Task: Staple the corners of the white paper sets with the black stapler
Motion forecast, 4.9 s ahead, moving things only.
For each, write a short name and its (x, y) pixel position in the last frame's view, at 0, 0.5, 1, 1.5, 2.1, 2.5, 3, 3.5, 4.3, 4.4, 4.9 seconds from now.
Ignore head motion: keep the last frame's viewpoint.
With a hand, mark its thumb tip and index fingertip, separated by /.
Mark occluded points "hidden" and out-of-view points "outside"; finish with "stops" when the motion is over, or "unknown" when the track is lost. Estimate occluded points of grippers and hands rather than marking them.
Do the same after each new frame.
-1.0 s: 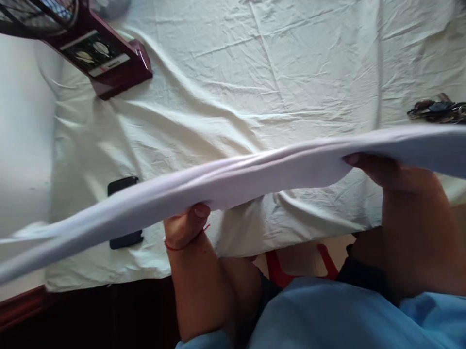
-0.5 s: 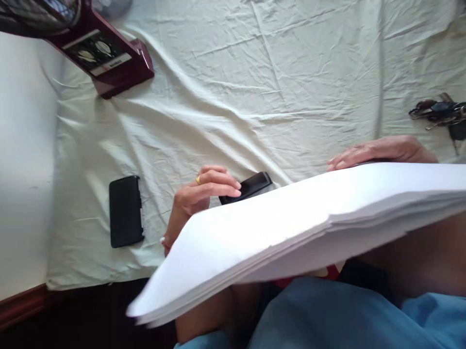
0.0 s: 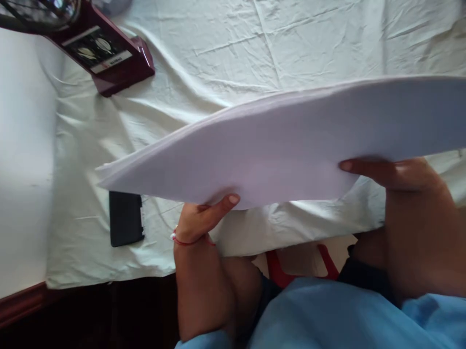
stack of white paper: (284, 150) (290, 135) (320, 98) (323, 124) (339, 125) (340, 127) (345, 115) (337, 115) (339, 108) (337, 107) (328, 107)
black stapler: (242, 189) (238, 189) (235, 191) (243, 191) (244, 189) (246, 190) (247, 188) (247, 188) (247, 188) (247, 188) (267, 204)
smartphone in black case: (126, 215) (126, 215) (126, 215) (126, 215) (126, 215) (126, 215) (126, 215) (122, 198) (122, 208) stops
right hand: (335, 166)/(350, 151) (330, 162)/(333, 148) (345, 137)/(363, 124) (348, 146)/(353, 133) (365, 145)/(371, 132) (366, 145)/(373, 130) (360, 136)/(374, 126) (352, 139)/(367, 124) (349, 134)/(367, 119) (346, 133)/(365, 119) (344, 134)/(357, 121)

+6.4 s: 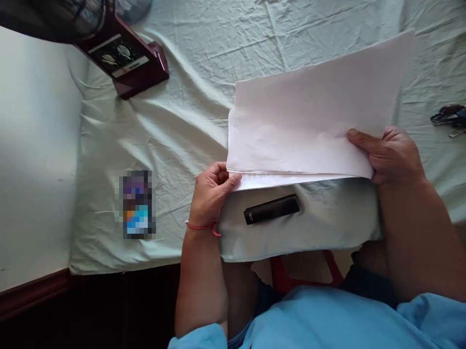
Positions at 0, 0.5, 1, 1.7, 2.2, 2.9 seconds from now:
stack of white paper: (309, 122) (307, 120) (306, 126) (303, 130) (306, 127) (306, 127)
left hand: (246, 173)/(235, 174) (230, 160)/(225, 180) (228, 158)/(224, 176) (228, 157)/(220, 182) (237, 164)/(229, 171) (231, 159)/(225, 175)

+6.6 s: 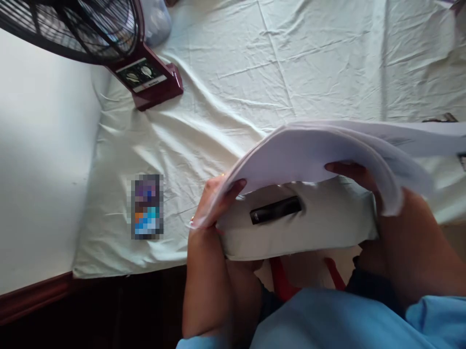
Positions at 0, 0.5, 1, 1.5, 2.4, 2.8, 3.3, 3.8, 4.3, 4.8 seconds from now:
stack of white paper: (299, 153) (299, 164) (299, 149) (300, 134) (298, 135) (313, 137) (324, 139) (325, 138) (330, 143) (326, 143)
black stapler: (276, 210) (276, 210) (276, 210) (276, 210) (276, 210) (276, 210) (276, 208) (242, 194) (236, 193) (238, 195)

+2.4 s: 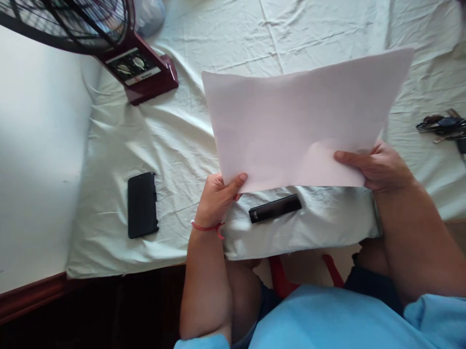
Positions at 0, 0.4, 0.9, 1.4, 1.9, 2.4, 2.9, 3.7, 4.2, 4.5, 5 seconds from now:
stack of white paper: (299, 131) (314, 133) (325, 135) (326, 135) (331, 140) (326, 140) (324, 139) (311, 129) (310, 126) stops
black stapler: (275, 208) (275, 208) (275, 206) (240, 192) (233, 191) (236, 193) (240, 193) (256, 205) stops
left hand: (249, 174)/(236, 194) (249, 180)/(245, 177) (283, 217)/(282, 200) (246, 197)/(249, 185) (241, 196)/(242, 184) (243, 191)/(245, 187) (249, 190)/(249, 188) (253, 169)/(240, 180) (248, 167)/(234, 186) (253, 169)/(240, 175) (241, 162)/(235, 183)
right hand: (331, 154)/(335, 143) (340, 155)/(345, 143) (349, 157)/(355, 146) (351, 156)/(355, 146) (356, 157)/(359, 148) (352, 158)/(356, 151) (349, 152)/(352, 144) (345, 144)/(350, 136) (341, 141)/(345, 132) stops

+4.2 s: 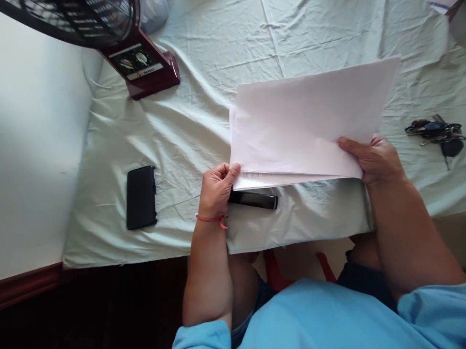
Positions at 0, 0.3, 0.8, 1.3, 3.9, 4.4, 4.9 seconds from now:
stack of white paper: (306, 126) (305, 125) (304, 123) (306, 120) (293, 159) (289, 138) (293, 178)
left hand: (246, 162)/(232, 181) (251, 165)/(238, 171) (240, 157)/(233, 178) (245, 160)/(237, 174) unknown
right hand: (334, 141)/(339, 133) (336, 140)/(343, 133) (333, 140)/(342, 133) (334, 139)/(345, 134) (349, 145)/(344, 152) (350, 155)/(347, 136) (330, 163)/(325, 157)

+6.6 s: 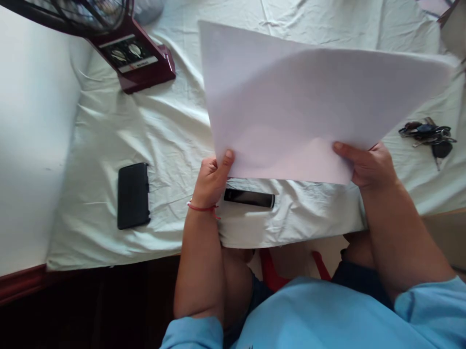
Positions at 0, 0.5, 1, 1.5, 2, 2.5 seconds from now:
stack of white paper: (295, 116) (295, 119) (290, 121) (312, 142) (320, 143) (321, 146)
black stapler: (249, 198) (249, 198) (249, 198) (249, 198) (248, 195) (236, 189)
left hand: (234, 147)/(234, 167) (250, 160)/(239, 173) (248, 166)/(237, 174) (245, 173)/(240, 170) (255, 202)/(258, 190) (247, 190)/(247, 183)
right hand: (328, 145)/(341, 126) (328, 145)/(340, 126) (326, 149)/(331, 136) (334, 159)/(338, 150) (342, 161)/(345, 151) (344, 161)/(346, 152)

